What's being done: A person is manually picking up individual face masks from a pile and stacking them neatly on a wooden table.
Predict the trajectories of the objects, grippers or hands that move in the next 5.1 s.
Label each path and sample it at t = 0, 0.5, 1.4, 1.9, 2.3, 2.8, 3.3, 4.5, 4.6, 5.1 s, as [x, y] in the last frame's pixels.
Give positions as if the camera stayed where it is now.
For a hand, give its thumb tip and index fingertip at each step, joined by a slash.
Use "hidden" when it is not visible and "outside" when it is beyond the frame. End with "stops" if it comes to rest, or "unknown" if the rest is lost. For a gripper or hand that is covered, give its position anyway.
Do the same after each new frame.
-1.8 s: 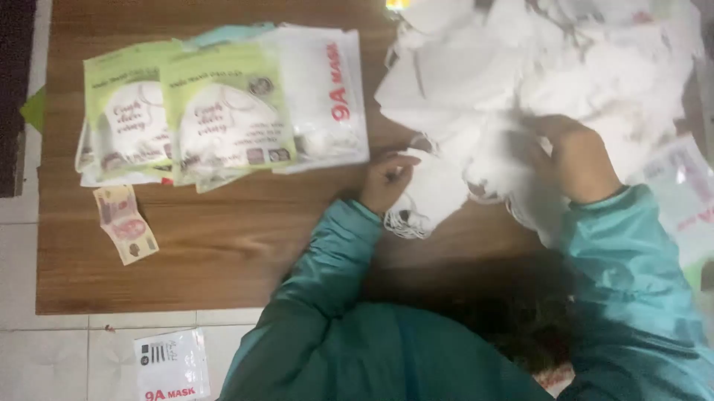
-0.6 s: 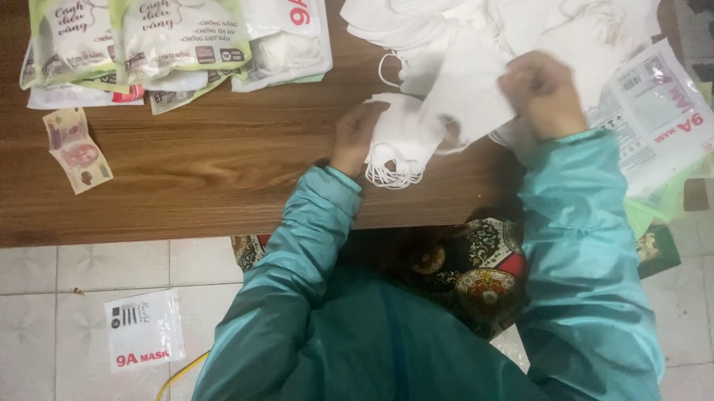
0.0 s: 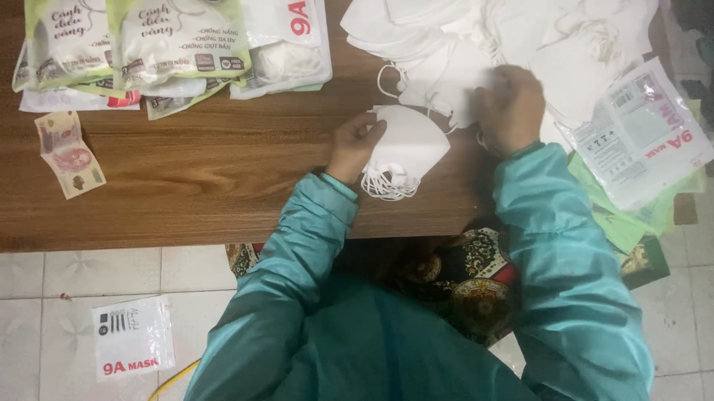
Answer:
white face mask: [463, 91] [456, 97] [414, 143] [411, 144] [411, 145] [410, 144] [411, 147] hidden hidden hidden
white face mask: hidden hidden hidden [515, 108] [497, 100] [473, 115] [464, 124] [408, 138] stops
left hand: [383, 124]/[383, 122] [383, 124]/[382, 121] [383, 121]/[382, 120] [385, 127]/[386, 121] [385, 127]/[387, 123] [386, 128]/[384, 120] [385, 132]/[392, 124] [378, 115]/[382, 117] [380, 120]/[381, 122] [383, 132]/[375, 102]
right hand: [481, 89]/[493, 73] [467, 100]/[487, 74] [429, 117]/[431, 106] [547, 110]/[556, 88] [510, 79]/[519, 62] [505, 93]/[518, 51] [478, 114]/[485, 88] [442, 105]/[444, 99] [442, 108]/[448, 89] [483, 84]/[475, 63]

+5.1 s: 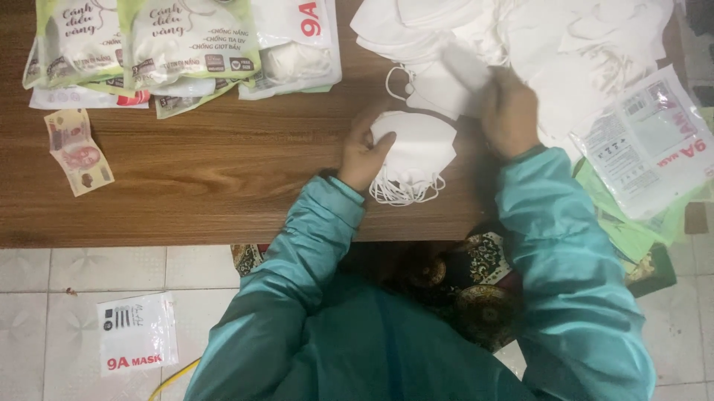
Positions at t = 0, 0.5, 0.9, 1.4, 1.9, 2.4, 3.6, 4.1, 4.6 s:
white face mask: [469, 76] [463, 118] [418, 149] [419, 149] [420, 149] [419, 148] hidden hidden hidden
white face mask: hidden hidden hidden [446, 80] [451, 85] [483, 85] [420, 147] stops
white face mask: hidden hidden hidden hidden hidden hidden hidden [452, 86] [477, 74]
left hand: [392, 134]/[384, 105] [389, 121]/[395, 121] [393, 122]/[395, 122] [391, 125]/[396, 124] [391, 125]/[392, 124] [391, 128]/[393, 123] [393, 123]/[391, 122] [393, 124]/[390, 122] [392, 129]/[397, 122]
right hand: [495, 89]/[488, 67] [481, 108]/[468, 108] [437, 120]/[429, 120] [455, 118]/[456, 105] [467, 103]/[468, 95] [527, 69]/[522, 70] [460, 119]/[458, 102] [452, 123]/[451, 93] [492, 91]/[483, 72]

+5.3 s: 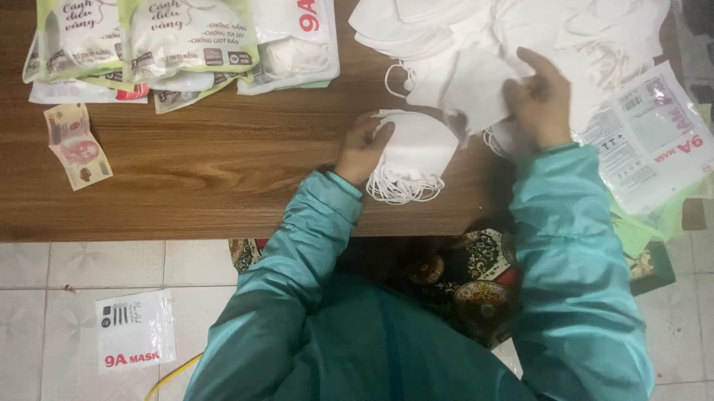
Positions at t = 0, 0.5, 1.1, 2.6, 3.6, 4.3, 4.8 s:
stack of white face masks: [412, 155] [413, 153] [417, 170] [437, 147] [487, 112] stops
white face mask: [480, 87] [504, 67] [444, 166] [375, 142] [397, 158] hidden hidden
white face mask: hidden hidden hidden hidden [484, 104] [402, 152] [402, 157]
left hand: [390, 126]/[394, 121] [391, 125]/[393, 119] [417, 130]/[411, 122] [343, 130]/[351, 116] [376, 141]/[382, 127] [382, 136]/[373, 118] [380, 140]/[380, 127]
right hand: [509, 81]/[519, 52] [539, 104]/[544, 61] [458, 139]/[461, 132] [424, 142]/[438, 102] [512, 111]/[515, 85] [403, 135]/[410, 117] [499, 115]/[510, 105]

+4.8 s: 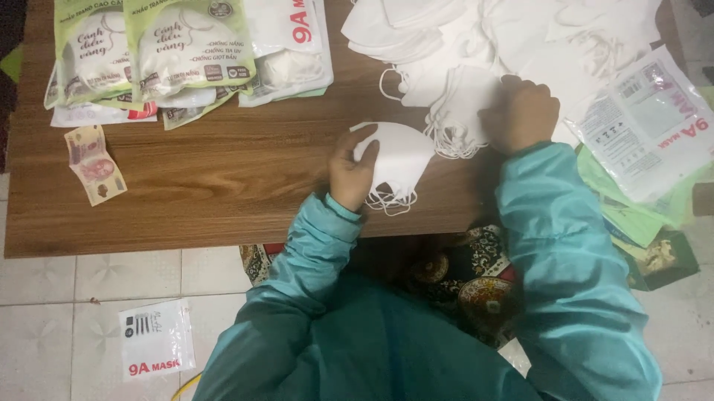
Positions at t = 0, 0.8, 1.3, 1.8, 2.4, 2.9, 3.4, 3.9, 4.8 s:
white face mask: [474, 100] [416, 154] [399, 159] [397, 159] [390, 160] hidden hidden hidden hidden
white face mask: hidden hidden hidden [472, 101] [465, 96] [406, 168] [411, 157] [410, 157] hidden
white face mask: hidden hidden hidden hidden hidden hidden hidden [472, 105] [407, 149]
left hand: [375, 143]/[374, 129] [375, 134]/[376, 127] [372, 142]/[364, 126] [371, 142]/[375, 131] [364, 143]/[367, 132] [383, 142]/[383, 141] [385, 136]/[384, 133] [383, 137]/[384, 135] [381, 126]/[386, 128]
right hand: [493, 111]/[504, 101] [421, 138]/[426, 125] [474, 91]/[491, 108] [493, 103]/[499, 91] [485, 97]/[494, 92] [400, 158]/[415, 144] [485, 117]/[497, 105] [495, 108]/[502, 103] [413, 129]/[422, 119]

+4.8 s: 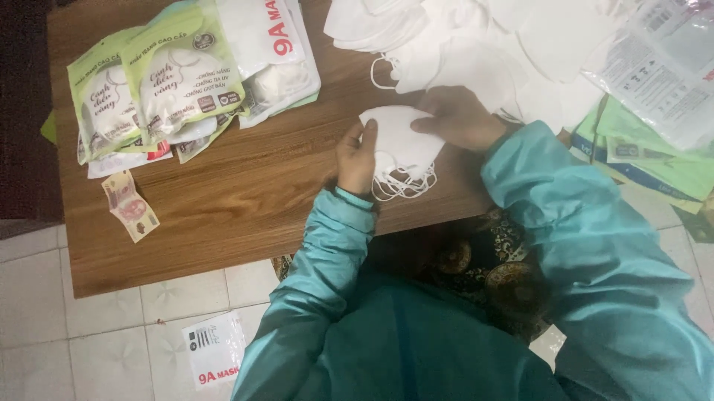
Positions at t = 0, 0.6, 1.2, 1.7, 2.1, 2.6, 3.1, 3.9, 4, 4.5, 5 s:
white face mask: hidden [469, 76] [437, 96] [411, 140] [413, 142] [413, 143] [413, 142] hidden hidden hidden hidden
white face mask: hidden hidden hidden hidden [467, 78] [467, 77] [470, 61] [407, 127] [408, 127] [411, 141] [389, 117]
left hand: [373, 123]/[380, 123] [381, 130]/[361, 104] [378, 125]/[383, 121] [377, 128]/[378, 126] [381, 129]/[378, 124] [381, 131]/[380, 126] [381, 130]/[380, 126] [376, 115]/[373, 121] [378, 111]/[374, 123] [388, 121]/[402, 123] [367, 99]/[384, 102]
right hand: [406, 120]/[416, 106] [495, 80]/[499, 71] [458, 84]/[469, 91] [446, 84]/[452, 78] [489, 82]/[495, 69] [493, 81]/[502, 65] [503, 40]/[503, 33] outside outside outside outside

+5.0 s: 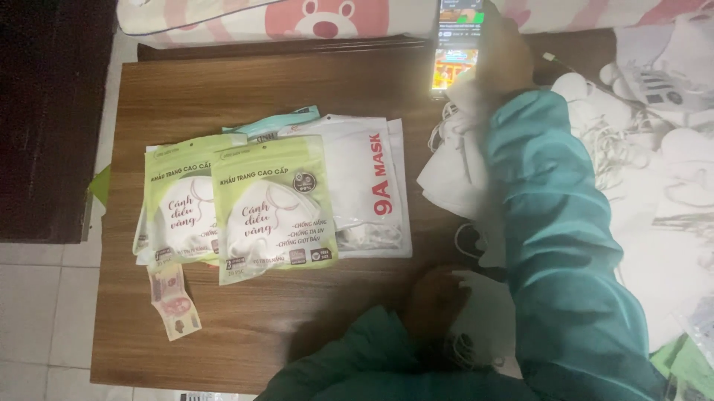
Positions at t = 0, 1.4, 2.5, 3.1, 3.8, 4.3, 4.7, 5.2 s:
white face mask: [486, 312] [488, 311] [507, 328] [494, 304] hidden hidden hidden hidden
white face mask: hidden hidden hidden [583, 255] [499, 315] [492, 305] [484, 298] [488, 314]
white face mask: hidden hidden hidden hidden [576, 274] [569, 279] [567, 298] [588, 316]
left hand: [467, 284]/[478, 282] [473, 286]/[463, 288] [485, 295]/[469, 308] [471, 283]/[470, 280] [473, 297]/[469, 290] [451, 292]/[450, 272] [447, 283]/[451, 273] [457, 298]/[465, 301]
right hand: [469, 74]/[474, 18] [487, 144]/[483, 130] [479, 129]/[499, 122] [633, 272]/[633, 256] [605, 280]/[625, 252] [589, 283]/[609, 250] [604, 303]/[585, 276] [623, 324]/[618, 309]

